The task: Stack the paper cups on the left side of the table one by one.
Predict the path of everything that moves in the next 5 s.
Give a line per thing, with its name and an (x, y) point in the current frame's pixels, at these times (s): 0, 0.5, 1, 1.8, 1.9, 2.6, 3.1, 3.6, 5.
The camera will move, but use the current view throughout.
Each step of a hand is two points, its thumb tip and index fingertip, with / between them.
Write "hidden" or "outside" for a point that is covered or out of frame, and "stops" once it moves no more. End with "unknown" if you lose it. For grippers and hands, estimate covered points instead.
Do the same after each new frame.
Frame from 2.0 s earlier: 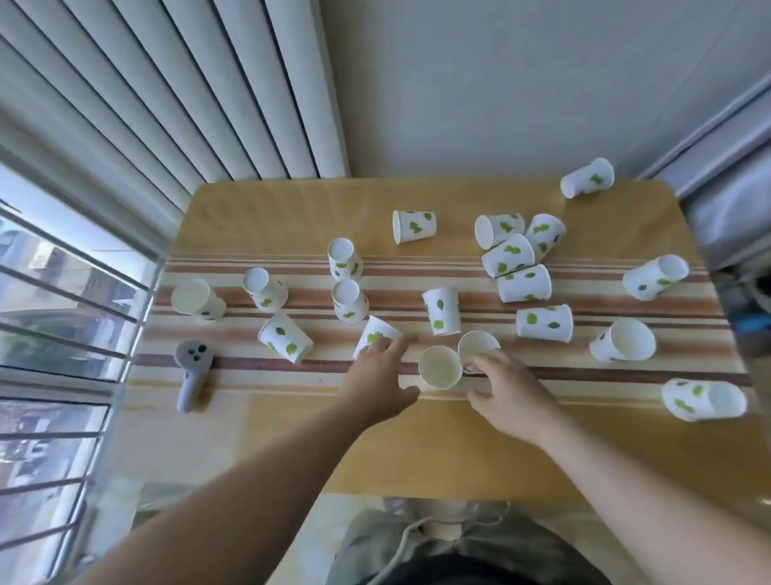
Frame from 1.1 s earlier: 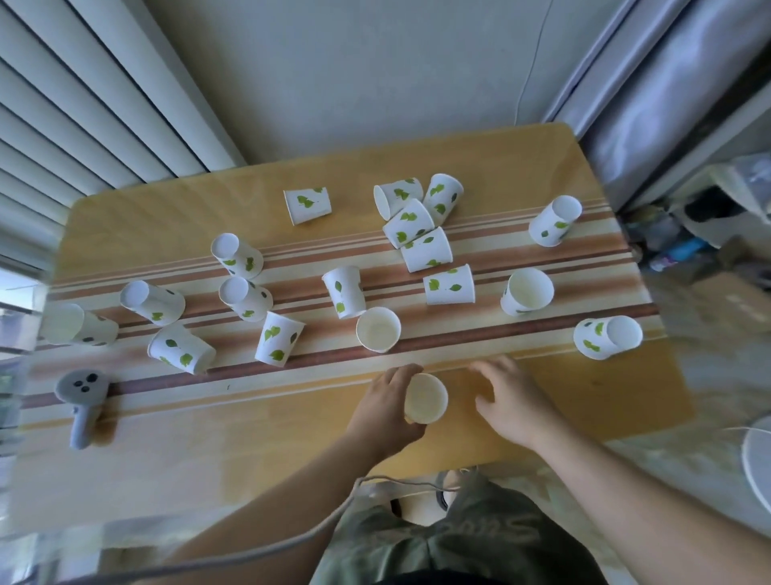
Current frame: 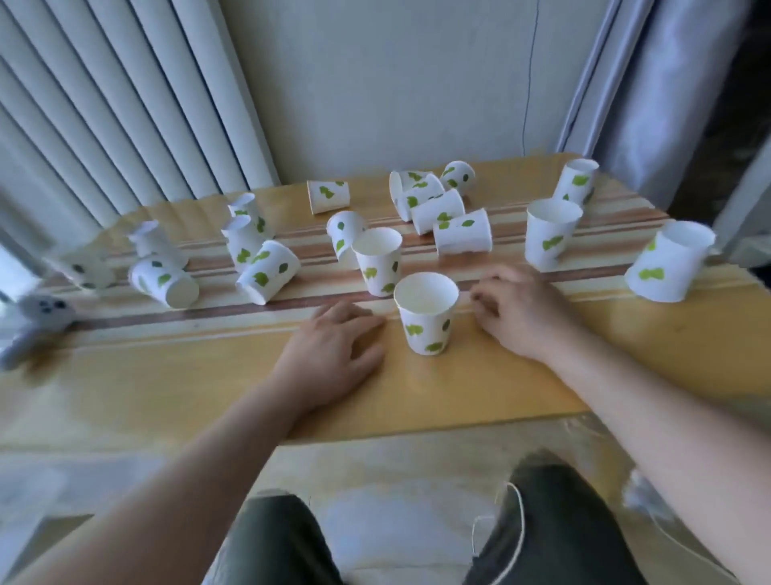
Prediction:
white paper cup with green leaves: (426, 314) (426, 316) (337, 295) (332, 295) (334, 295) (379, 279) (372, 275) (371, 274) (388, 267)
white paper cup with green leaves: (269, 271) (269, 271) (269, 271) (269, 271) (269, 271) (269, 271) (283, 255) (347, 239) hidden
white paper cup with green leaves: (346, 236) (346, 236) (346, 236) (346, 236) (346, 236) (346, 236) (346, 236) (346, 236) (364, 221)
left hand: (380, 346)/(381, 318) (352, 333)/(353, 313) (354, 315)/(322, 262) (346, 316)/(331, 264) (345, 319)/(334, 268) (306, 309)/(311, 286) (297, 260)/(262, 212) (365, 253)/(347, 204) (368, 244)/(352, 190)
right hand: (478, 309)/(475, 304) (421, 349)/(443, 244) (408, 285)/(401, 219) (342, 273)/(356, 236) (342, 277)/(358, 245) (361, 298)/(373, 255) (357, 292)/(364, 247) (354, 289)/(358, 244) (374, 280)/(384, 238)

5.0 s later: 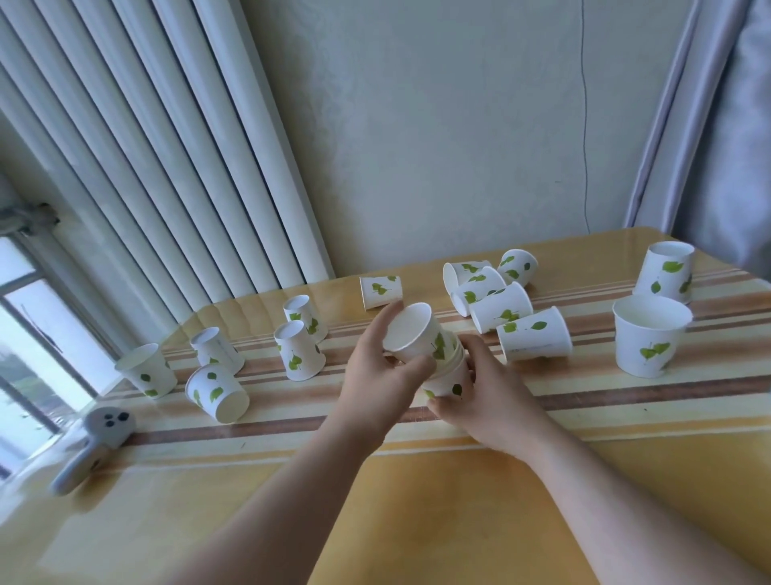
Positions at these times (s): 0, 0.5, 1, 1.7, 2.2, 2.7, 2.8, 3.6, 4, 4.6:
white paper cup with green leaves: (448, 379) (396, 410) (346, 394) (358, 389) (363, 380) stops
white paper cup with green leaves: (419, 335) (391, 365) (342, 363) hidden hidden hidden hidden hidden hidden hidden
white paper cup with green leaves: (217, 393) (217, 393) (220, 391) (318, 346) (340, 353) (349, 346) (348, 346) hidden hidden hidden
white paper cup with green leaves: (299, 350) (299, 350) (299, 350) (299, 350) (299, 350) (297, 346) (305, 354) (296, 303) (327, 329) (347, 340)
left hand: (425, 365)/(406, 302) (271, 400)/(275, 377) (224, 376)/(203, 384) (324, 364)/(301, 312) (299, 363)/(279, 335) (309, 342)/(285, 328) (313, 359)/(289, 344) (305, 310)/(293, 295) (341, 343)/(317, 301) (323, 326)/(283, 286)
right hand: (433, 400)/(443, 349) (378, 429)/(394, 365) (333, 417)/(346, 366) (340, 411)/(350, 356) (350, 401)/(360, 353) (352, 396)/(366, 348) stops

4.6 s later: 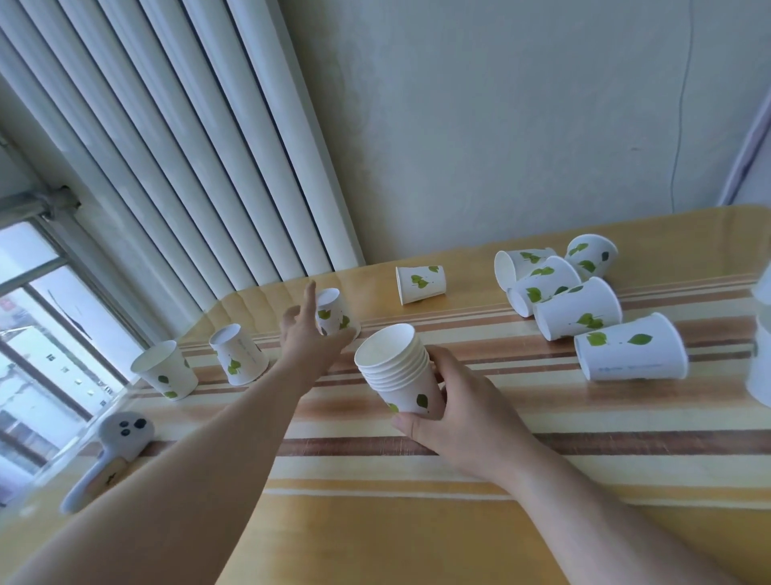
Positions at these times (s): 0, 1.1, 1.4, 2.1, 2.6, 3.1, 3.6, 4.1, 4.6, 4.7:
white paper cup with green leaves: (412, 394) (413, 394) (413, 393) (400, 402) (397, 399) (397, 401) (398, 401) (397, 403) (373, 420) (372, 418)
white paper cup with green leaves: (335, 315) (333, 366) (326, 306) (365, 349) (367, 347) (367, 350) hidden hidden hidden hidden
white paper cup with green leaves: (239, 355) (239, 355) (239, 355) (239, 355) (234, 350) (304, 383) (338, 319) (356, 342) (344, 360) (344, 360)
left hand: (356, 326)/(309, 279) (353, 381)/(331, 353) (344, 330)/(277, 266) (295, 370)/(285, 325) (256, 351)/(233, 347) (301, 391)/(308, 338) (326, 322)/(295, 277) (306, 342)/(312, 318) (176, 392)/(157, 379) (185, 380)/(179, 378)
right hand: (397, 417)/(410, 362) (398, 420)/(410, 360) (396, 417)/(409, 358) (383, 430)/(396, 372) (379, 427)/(393, 371) (377, 427)/(393, 373) (379, 426)/(393, 372) (377, 429)/(385, 369) (358, 448)/(358, 382) (358, 446)/(359, 383)

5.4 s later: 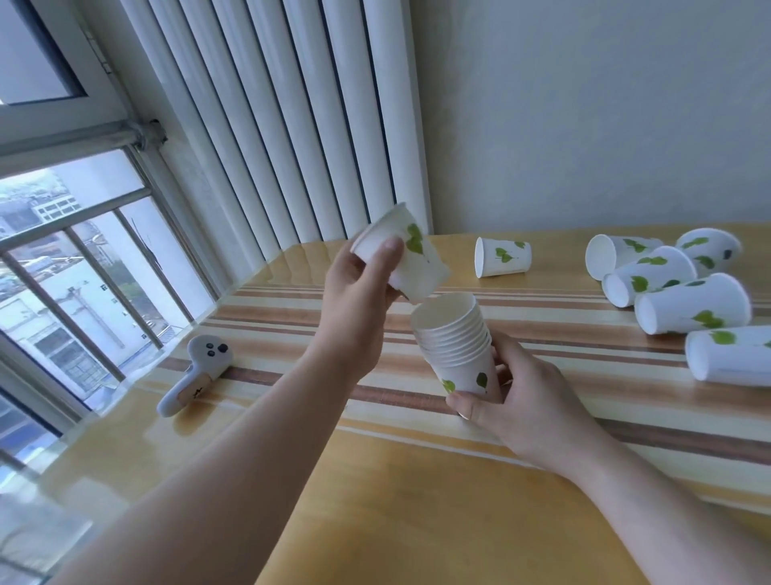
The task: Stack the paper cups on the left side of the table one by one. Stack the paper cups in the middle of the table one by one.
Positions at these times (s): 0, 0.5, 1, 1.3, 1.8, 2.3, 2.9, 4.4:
white paper cup with green leaves: (469, 375) (472, 371) (486, 376) (486, 383) (554, 347) (546, 350) (555, 354) (549, 348)
white paper cup with green leaves: (402, 252) (445, 298) (481, 313) (483, 311) (607, 294) (625, 324) hidden hidden
white paper cup with green leaves: (731, 355) (731, 355) (731, 355) (731, 355) (731, 355) (729, 317) (661, 321) hidden
white paper cup with green leaves: (694, 305) (694, 305) (694, 305) (694, 305) (694, 305) (694, 305) (694, 305) (676, 302)
left hand: (401, 245)/(390, 237) (453, 309)/(412, 273) (507, 388)/(485, 346) (514, 392)/(492, 355) (587, 369)/(563, 325) (568, 374)/(559, 308) (579, 379)/(567, 306) (560, 371)/(557, 301)
right hand: (450, 398)/(460, 339) (451, 393)/(463, 337) (473, 399)/(480, 368) (522, 422)/(495, 374) outside outside (709, 359)/(708, 338) (677, 297)/(725, 257)

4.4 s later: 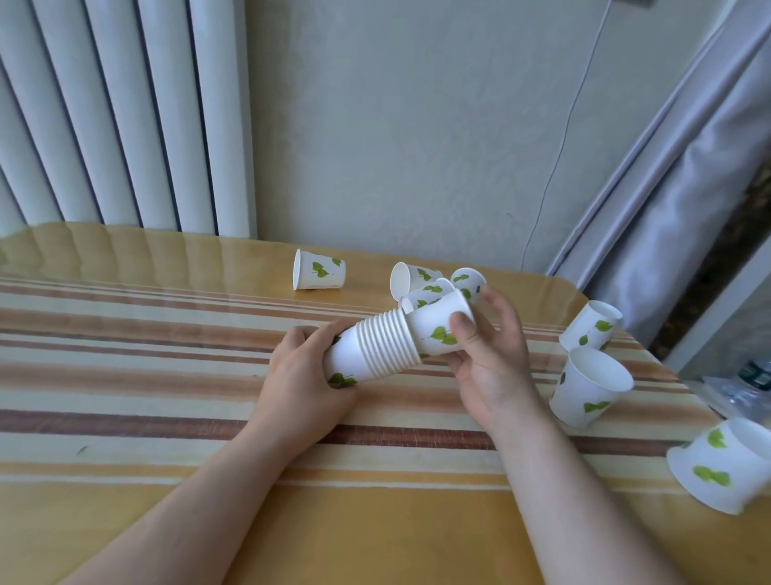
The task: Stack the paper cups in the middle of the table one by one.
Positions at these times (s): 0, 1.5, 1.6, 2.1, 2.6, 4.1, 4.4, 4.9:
white paper cup with green leaves: (345, 362) (337, 352) (338, 352) (336, 352) (340, 349) (324, 348) (320, 346) (319, 339)
white paper cup with green leaves: (428, 294) (471, 294) (453, 301) (415, 309) hidden hidden hidden hidden
white paper cup with green leaves: (469, 285) (469, 285) (469, 285) (469, 285) (465, 295) (420, 304) (406, 301) hidden
left hand: (353, 384)/(355, 317) (346, 375)/(342, 312) (347, 376)/(344, 313) (349, 375)/(344, 312) (361, 367)/(347, 311) (337, 373)/(336, 309) (339, 366)/(330, 303) (343, 349)/(315, 299)
right hand: (439, 319)/(471, 291) (489, 305)/(484, 299) (475, 307)/(469, 297) (447, 311)/(448, 292) (482, 285)/(512, 279) (433, 307)/(438, 312) (426, 318)/(442, 286) (429, 303)/(404, 253)

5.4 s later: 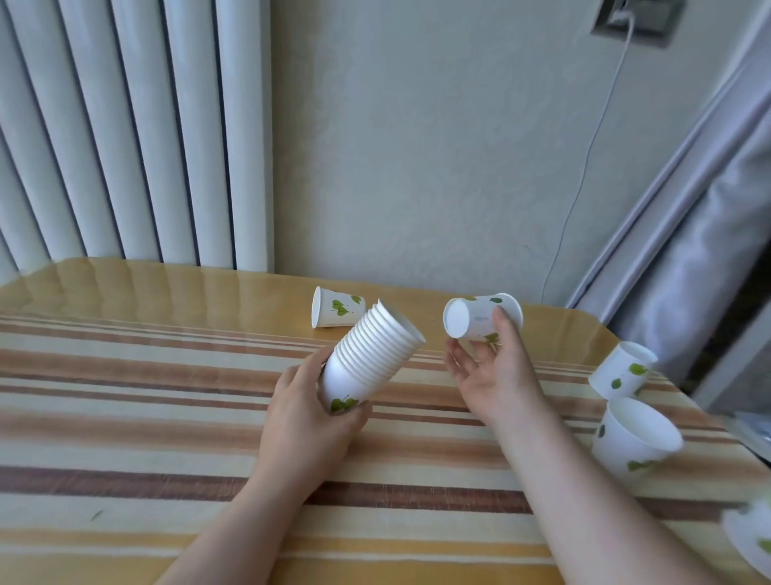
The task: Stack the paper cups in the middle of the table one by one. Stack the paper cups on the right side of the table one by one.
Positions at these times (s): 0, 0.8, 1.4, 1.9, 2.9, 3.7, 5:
white paper cup with green leaves: (343, 386) (327, 381) (300, 372) (311, 376) (364, 406) (493, 469) (541, 465)
white paper cup with green leaves: (483, 317) (372, 299) (326, 291) (357, 300) hidden hidden hidden
white paper cup with green leaves: (339, 308) (339, 308) (364, 311) (385, 313) (484, 375) (597, 406) hidden
white paper cup with green leaves: (635, 439) (635, 439) (635, 439) (635, 439) (635, 439) (635, 439) (684, 435)
left hand: (367, 403)/(341, 346) (356, 398)/(325, 353) (323, 385)/(299, 348) (333, 387)/(307, 346) (377, 433)/(376, 363) (526, 523)/(494, 446) (543, 504)/(549, 435)
right hand: (489, 308)/(475, 316) (424, 370)/(438, 328) (323, 336)/(336, 286) (362, 325)/(384, 302) (442, 410)/(479, 348) (602, 554)/(596, 555) (681, 429)/(685, 415)

